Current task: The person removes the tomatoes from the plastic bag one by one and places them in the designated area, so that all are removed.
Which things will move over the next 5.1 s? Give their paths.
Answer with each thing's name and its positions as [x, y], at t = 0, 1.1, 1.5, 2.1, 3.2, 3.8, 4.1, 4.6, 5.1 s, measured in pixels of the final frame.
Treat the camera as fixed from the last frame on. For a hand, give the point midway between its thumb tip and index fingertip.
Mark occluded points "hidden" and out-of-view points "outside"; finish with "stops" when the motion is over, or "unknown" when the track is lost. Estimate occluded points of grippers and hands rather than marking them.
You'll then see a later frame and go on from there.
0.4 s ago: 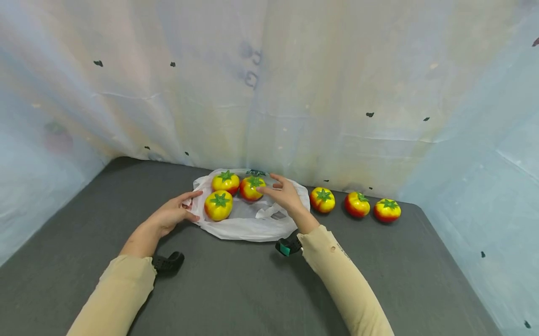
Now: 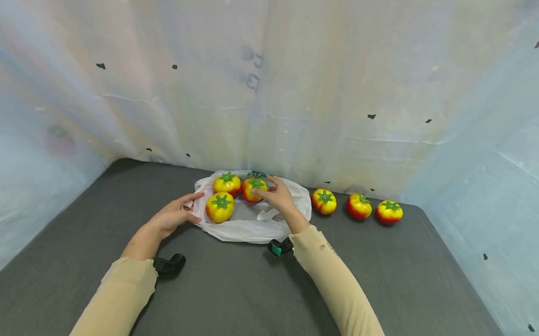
yellow-red tomato: [253, 189] [259, 190] [268, 192] [287, 198] [317, 214] [326, 228] stops
right hand: [256, 183] [257, 186] [266, 188] [285, 194] [316, 209] [325, 223] [325, 226] [326, 226] [331, 213]

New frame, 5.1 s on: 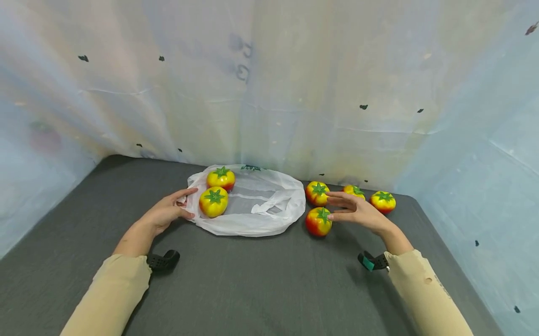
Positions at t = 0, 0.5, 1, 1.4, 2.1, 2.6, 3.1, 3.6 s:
right hand: [325, 205] [304, 190] [277, 186] [258, 186] [231, 192] [218, 196] [212, 199] unknown

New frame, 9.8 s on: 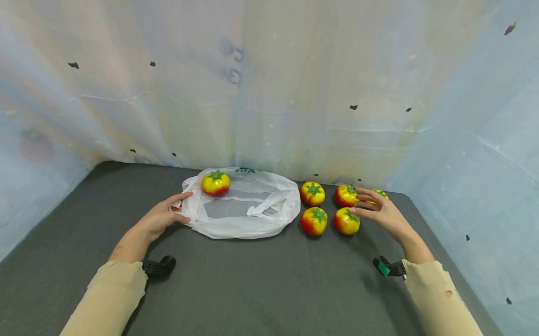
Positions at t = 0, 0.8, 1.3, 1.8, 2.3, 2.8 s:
right hand: [352, 200] [317, 185] [298, 182] [285, 183] [270, 183] unknown

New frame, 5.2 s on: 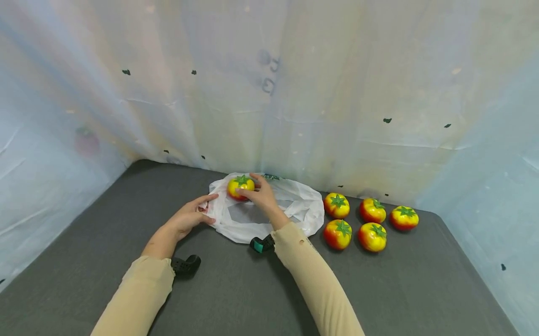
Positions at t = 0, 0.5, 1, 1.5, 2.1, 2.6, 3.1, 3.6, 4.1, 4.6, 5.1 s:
yellow-red tomato: [241, 189] [244, 190] [252, 193] [265, 194] [284, 194] [299, 194] [315, 195] [330, 198] [341, 201] [358, 198] [374, 201]
right hand: [239, 182] [241, 186] [251, 189] [265, 190] [283, 190] [299, 190] [315, 191] [331, 195] [343, 197] [362, 195] [379, 197]

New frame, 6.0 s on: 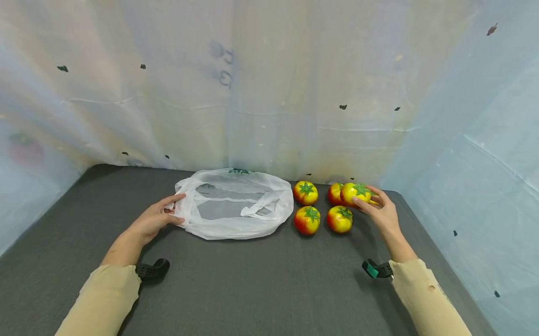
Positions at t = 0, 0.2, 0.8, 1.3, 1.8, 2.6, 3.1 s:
yellow-red tomato: [355, 195] [358, 197] [366, 206] [370, 217] stops
right hand: [359, 192] [362, 194] [370, 204] [371, 213] [376, 217] [378, 210] unknown

